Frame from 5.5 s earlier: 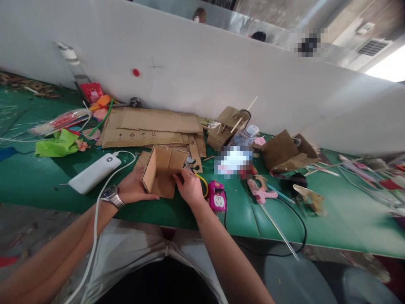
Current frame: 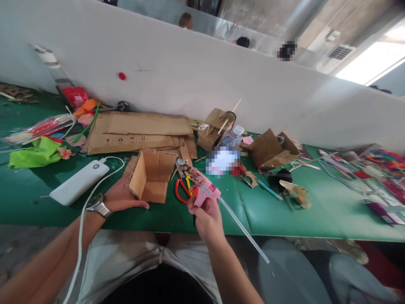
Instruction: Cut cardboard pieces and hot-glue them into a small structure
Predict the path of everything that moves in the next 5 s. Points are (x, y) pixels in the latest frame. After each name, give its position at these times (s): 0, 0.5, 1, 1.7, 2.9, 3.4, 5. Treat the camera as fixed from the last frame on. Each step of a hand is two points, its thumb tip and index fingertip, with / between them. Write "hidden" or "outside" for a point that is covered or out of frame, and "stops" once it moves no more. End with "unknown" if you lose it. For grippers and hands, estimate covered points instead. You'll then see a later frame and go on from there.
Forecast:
pink hot glue gun: (204, 187) (177, 198) (175, 183) (172, 175) (173, 183) (173, 183) (174, 152)
plain tapered cardboard panel: hidden (138, 174) (134, 174) (127, 174) (116, 165) (129, 173) (137, 174)
creased cardboard panel: (159, 165) (159, 165) (159, 165) (159, 165) (159, 165) (159, 165) (159, 156)
right hand: (191, 210)/(192, 190) (172, 222)/(168, 211) (164, 198)/(169, 178) (161, 185)/(163, 178) (171, 198)/(168, 185) (170, 197)/(168, 183) (170, 162)/(174, 154)

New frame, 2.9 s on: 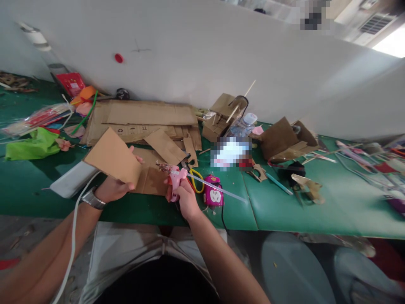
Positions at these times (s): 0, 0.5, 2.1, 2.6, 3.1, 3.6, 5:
pink hot glue gun: (176, 177) (175, 177) (177, 143) (193, 152) (185, 160) (184, 158) (196, 151)
plain tapered cardboard panel: (114, 158) (129, 166) (138, 166) (139, 167) (139, 167) (139, 166) (143, 167)
left hand: (136, 183)/(133, 148) (154, 197)/(153, 166) (143, 191)/(150, 170) (144, 192)/(147, 166) (144, 191)/(147, 169) (143, 191)/(148, 173) (143, 190)/(149, 168)
right hand: (174, 192)/(170, 179) (172, 191)/(170, 177) (173, 154)/(177, 146) (176, 157)/(181, 153) (170, 166)/(178, 162) (169, 166)/(177, 161) (181, 154)/(188, 153)

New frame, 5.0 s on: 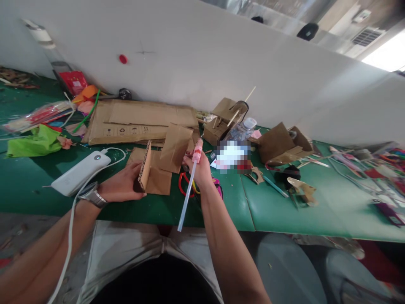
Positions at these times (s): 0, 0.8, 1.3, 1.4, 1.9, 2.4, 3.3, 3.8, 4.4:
pink hot glue gun: (197, 153) (194, 170) (186, 179) (186, 179) (190, 181) (189, 181) (190, 184) (189, 184) (184, 185)
plain tapered cardboard panel: (145, 167) (139, 165) (129, 163) (131, 162) (129, 167) (140, 162) (122, 153) (120, 151) (122, 156)
left hand: (144, 190)/(150, 169) (149, 192)/(152, 169) (147, 190)/(154, 175) (147, 190)/(153, 171) (141, 189)/(147, 168) (140, 185)/(147, 166) (145, 188)/(143, 156) (135, 190)/(140, 159) (145, 189)/(142, 158)
right hand: (183, 155)/(189, 154) (187, 194)/(182, 171) (183, 204)/(178, 187) (182, 206)/(177, 188) (183, 191)/(181, 185) (182, 192)/(180, 188) (180, 193)/(180, 190) (184, 193)/(179, 190) (181, 185)/(174, 193)

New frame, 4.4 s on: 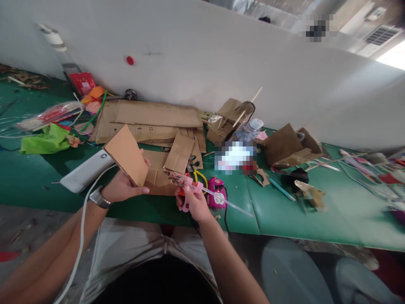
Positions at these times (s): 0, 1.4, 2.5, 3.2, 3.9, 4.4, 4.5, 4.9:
pink hot glue gun: (188, 185) (186, 187) (185, 187) (188, 185) (188, 185) (185, 183) (183, 183) (179, 183)
plain tapered cardboard panel: (128, 155) (138, 160) hidden (136, 144) (117, 142) (123, 147) (128, 151) (137, 165)
left hand: (149, 188)/(147, 158) (126, 194)/(146, 173) unknown
right hand: (186, 185)/(178, 193) (182, 187)/(177, 197) (180, 187)/(176, 197) (184, 185)/(177, 193) (183, 184)/(177, 192) (179, 183)/(176, 192) (176, 184)/(175, 193) (171, 184)/(172, 195)

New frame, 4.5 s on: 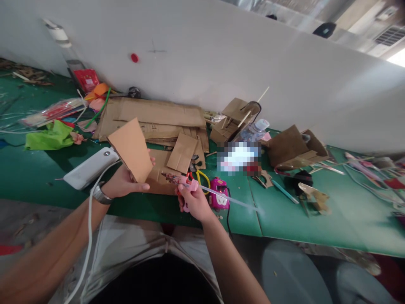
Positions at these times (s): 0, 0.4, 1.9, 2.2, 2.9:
plain tapered cardboard panel: (132, 149) (140, 163) (140, 164) (141, 164) (145, 165)
left hand: (150, 185)/(149, 151) (158, 201)/(162, 169) (160, 197)/(161, 166) (160, 198)/(161, 166) (161, 198)/(166, 169)
right hand: (178, 183)/(177, 193) (174, 183)/(174, 194) (172, 184)/(173, 191) (174, 180)/(174, 189) (170, 182)/(166, 182)

